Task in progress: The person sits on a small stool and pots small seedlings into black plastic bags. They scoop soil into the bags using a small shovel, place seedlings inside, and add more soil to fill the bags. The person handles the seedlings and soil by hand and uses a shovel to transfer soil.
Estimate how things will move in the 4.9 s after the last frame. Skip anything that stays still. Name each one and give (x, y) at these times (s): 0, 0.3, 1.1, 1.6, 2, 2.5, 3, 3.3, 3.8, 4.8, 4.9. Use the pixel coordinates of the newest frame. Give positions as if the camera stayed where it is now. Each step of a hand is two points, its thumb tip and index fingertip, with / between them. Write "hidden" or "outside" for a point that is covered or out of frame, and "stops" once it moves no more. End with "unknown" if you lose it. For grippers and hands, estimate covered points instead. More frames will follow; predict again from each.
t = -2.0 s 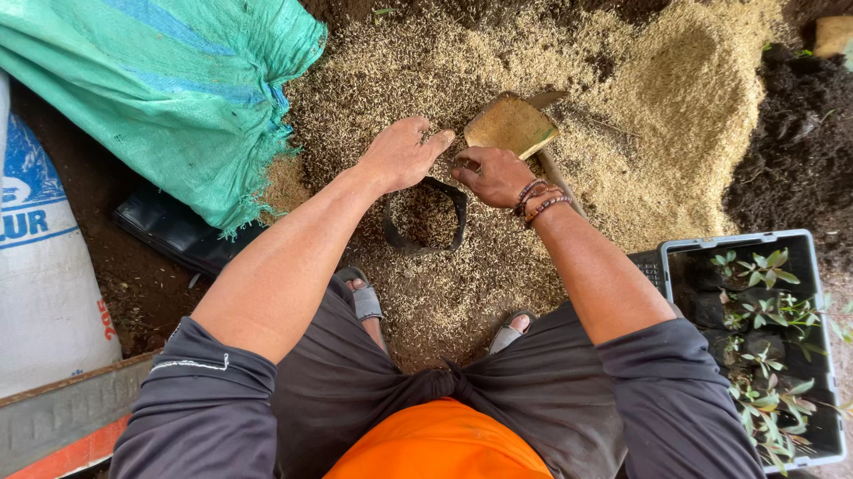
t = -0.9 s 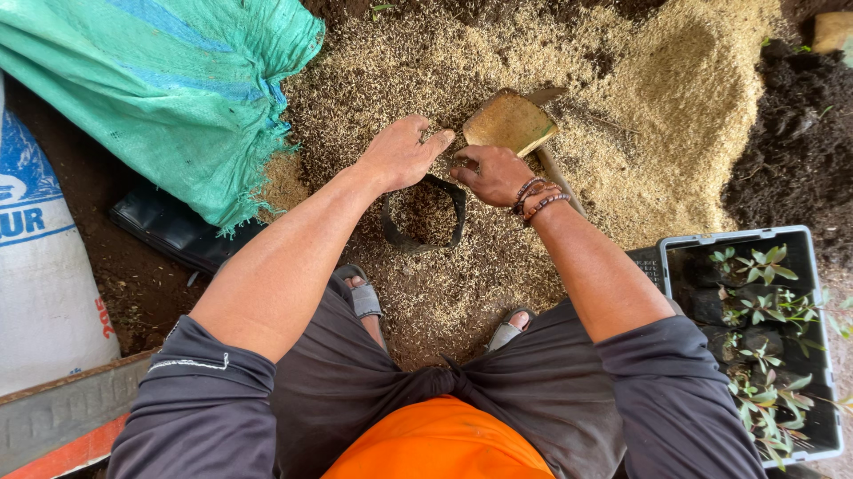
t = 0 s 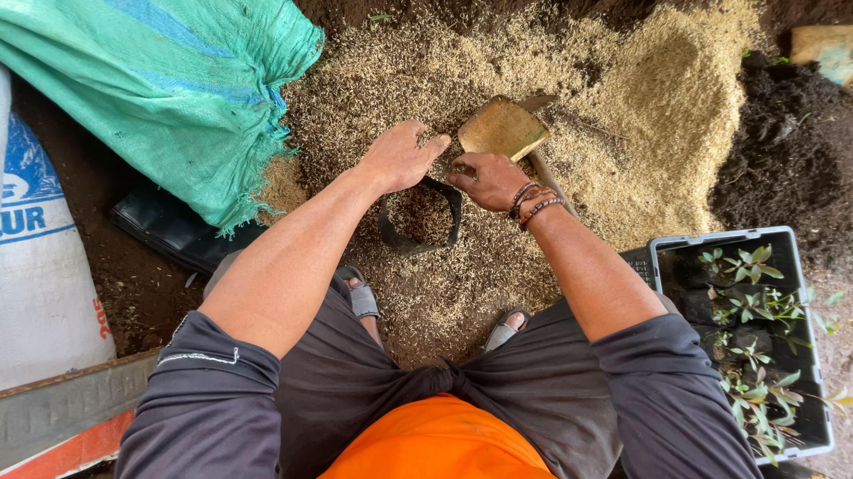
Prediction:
large black plastic planting bag: (420, 217) (420, 222) (404, 209) (407, 199) (417, 194) (421, 201) (428, 202) (431, 205) (429, 218) stops
left hand: (445, 140)/(423, 134) (444, 148)/(419, 140) (373, 169)/(353, 186) (377, 229)/(408, 247) (377, 205)/(403, 229) (386, 194)/(385, 206) (403, 193)/(390, 189) (444, 215)/(440, 197) (432, 232)/(427, 228) (432, 229)/(419, 228) (436, 228)/(427, 227)
right hand: (447, 175)/(455, 171) (448, 180)/(457, 167) (439, 221)/(445, 230) (438, 216)/(438, 220) (446, 222)/(445, 232) (464, 211)/(470, 224) (468, 211)/(481, 228) (547, 187)/(546, 193) (700, 322)/(711, 329) (770, 327)/(783, 315) (767, 320)/(780, 311)

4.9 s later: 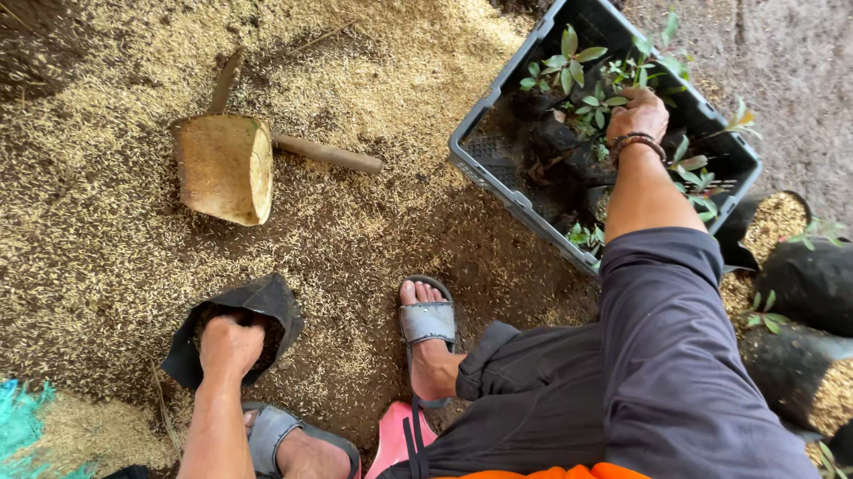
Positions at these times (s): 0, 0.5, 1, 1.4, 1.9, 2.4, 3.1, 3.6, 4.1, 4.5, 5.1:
large black plastic planting bag: (237, 330) (242, 320) (237, 276) stops
green seedling with root ball: (624, 88) (629, 84) (280, 145) (96, 396) (172, 308) (207, 294) (207, 286) (219, 263) (197, 255) (225, 241) (207, 277)
small black plastic seedling bag: (609, 117) (622, 112) (299, 217) (156, 411) (208, 344) (204, 330) (198, 330) (213, 304) (215, 310) (237, 303) (179, 312)
left hand: (257, 320)/(251, 320) (264, 311)/(253, 316) (195, 284)/(245, 242) (67, 420)/(114, 362) (157, 344)/(177, 320) (172, 322)/(185, 309) (166, 325)/(184, 310) (187, 307)/(191, 298) (166, 308)/(189, 302) (201, 276)/(218, 268) (165, 311)/(153, 302)
right hand: (621, 112)/(627, 92) (645, 100)/(650, 89) (351, 194)/(346, 175) (148, 388)/(118, 351) (216, 266)/(215, 265) (211, 329)/(217, 314) (217, 329)/(208, 313) (241, 319)/(242, 302) outside (237, 365)/(206, 294) (185, 281)/(163, 256)

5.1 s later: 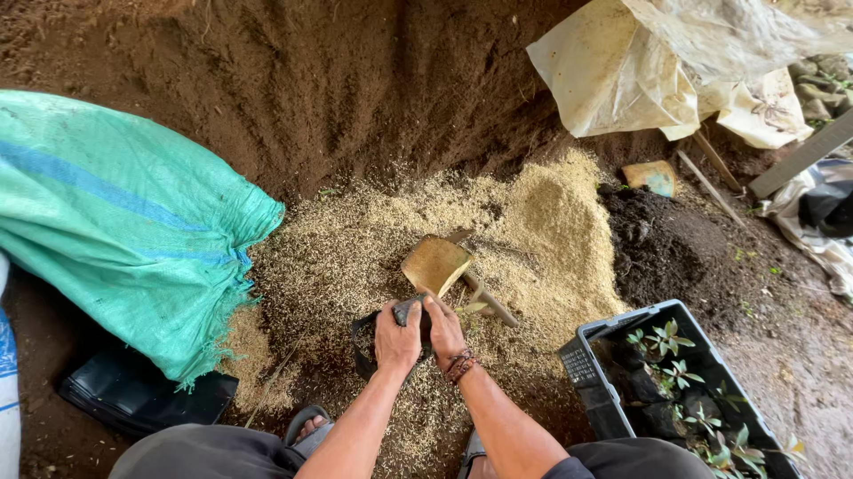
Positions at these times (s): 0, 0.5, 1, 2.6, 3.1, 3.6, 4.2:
large black plastic planting bag: (368, 346) (368, 346) (368, 346) (368, 346) (368, 346) (368, 346) (368, 382)
green seedling with root ball: (435, 306) (414, 300) (407, 313) (337, 327) (326, 332) (355, 335) (357, 352)
small black plastic seedling bag: (407, 314) (374, 320) (401, 315) outside hidden hidden hidden
left hand: (416, 304)/(395, 303) (377, 311)/(364, 313) (410, 333)/(383, 310) outside outside (170, 434)/(159, 429) (332, 372)/(330, 357)
right hand: (428, 300)/(420, 287) (395, 304)/(376, 305) (416, 303)/(392, 305) (358, 303)/(340, 304) (341, 310)/(328, 309) (339, 345)/(343, 321) (367, 362)/(374, 358)

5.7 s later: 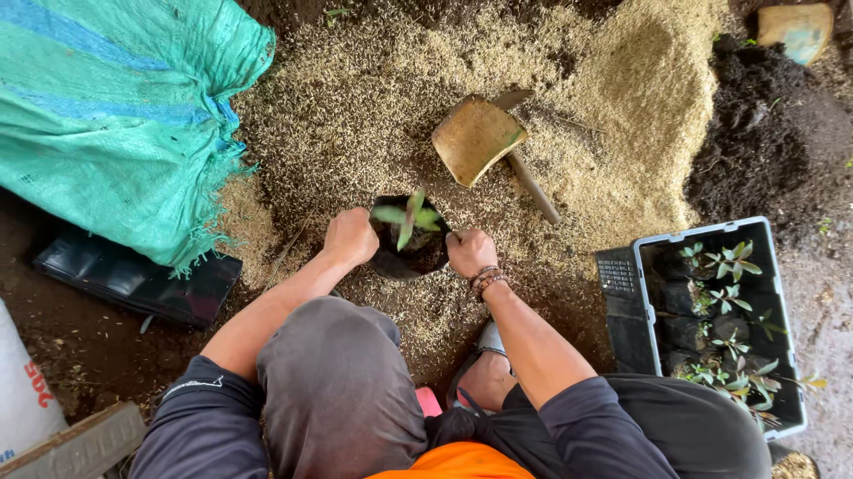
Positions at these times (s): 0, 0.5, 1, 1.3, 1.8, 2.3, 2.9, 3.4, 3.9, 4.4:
large black plastic planting bag: (409, 239) (383, 249) (383, 249) (383, 249) (383, 249) (383, 249) (383, 249) (407, 246) (421, 233) (421, 235)
green seedling with root ball: (409, 221) (395, 221) (395, 221) (395, 221) (395, 221) (395, 221) (395, 221) (408, 241) (426, 248) (436, 233)
left hand: (367, 233)/(365, 229) (328, 250)/(306, 240) outside outside outside outside outside (277, 271)/(276, 261) (428, 214)/(415, 187) (423, 202)/(420, 206)
right hand: (450, 236)/(453, 252) (442, 207)/(452, 196) (402, 133)/(402, 125) unknown

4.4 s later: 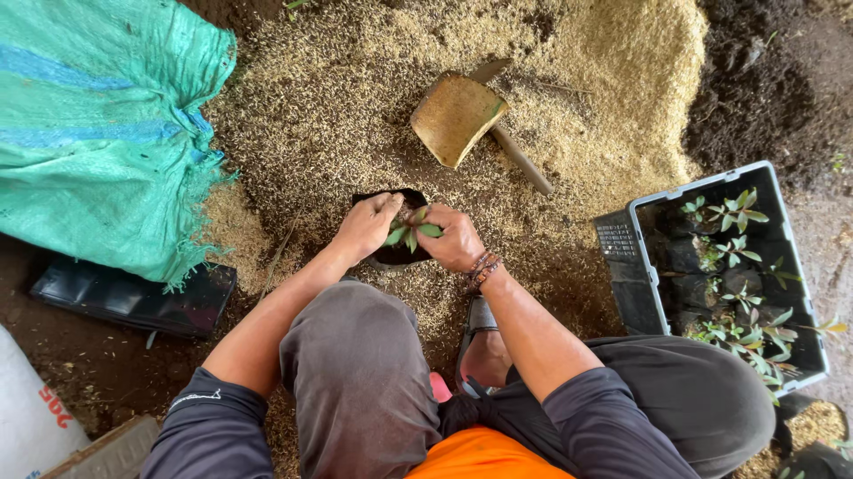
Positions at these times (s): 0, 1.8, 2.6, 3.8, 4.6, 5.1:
large black plastic planting bag: (397, 232) (374, 258) (392, 242) (395, 234) stops
green seedling with root ball: (412, 229) (390, 229) (393, 226) (401, 224) stops
yellowish plastic scoop: (457, 117) (457, 117) (457, 117) (457, 117) (443, 60) (391, 136)
left hand: (396, 199)/(396, 201) outside (378, 262)/(371, 242) (338, 200)/(330, 200) (312, 186)/(263, 166) (350, 165)/(317, 126)
right hand: (416, 230)/(411, 225) (423, 216)/(428, 194) (422, 232)/(416, 222) (472, 152)/(480, 162) (463, 74)/(465, 29) (406, 153)/(411, 114)

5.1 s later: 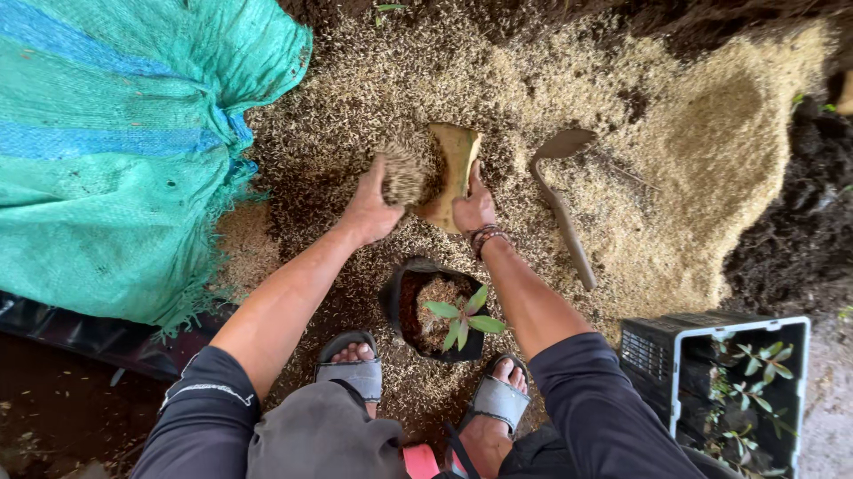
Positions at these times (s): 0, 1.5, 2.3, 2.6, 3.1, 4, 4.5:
large black plastic planting bag: (435, 311) (427, 318) (429, 306) (437, 307) (435, 290) (436, 309) (444, 302)
green seedling with root ball: (461, 317) (461, 317) (454, 301) (456, 291) (455, 281) (457, 293) (457, 293)
yellowish plastic scoop: (446, 173) (495, 289) (492, 216) stops
left hand: (403, 216)/(375, 155) (407, 272)/(432, 255) (403, 315)/(420, 291) (403, 297)/(385, 288) (389, 315)/(377, 313) (405, 303)/(386, 320) (399, 293)/(384, 297)
right hand: (464, 207)/(480, 162) (547, 329)/(563, 256) (463, 321)/(466, 295) (467, 299)/(485, 279) (489, 287)/(488, 284) (443, 364)/(432, 336) (425, 358)/(421, 324)

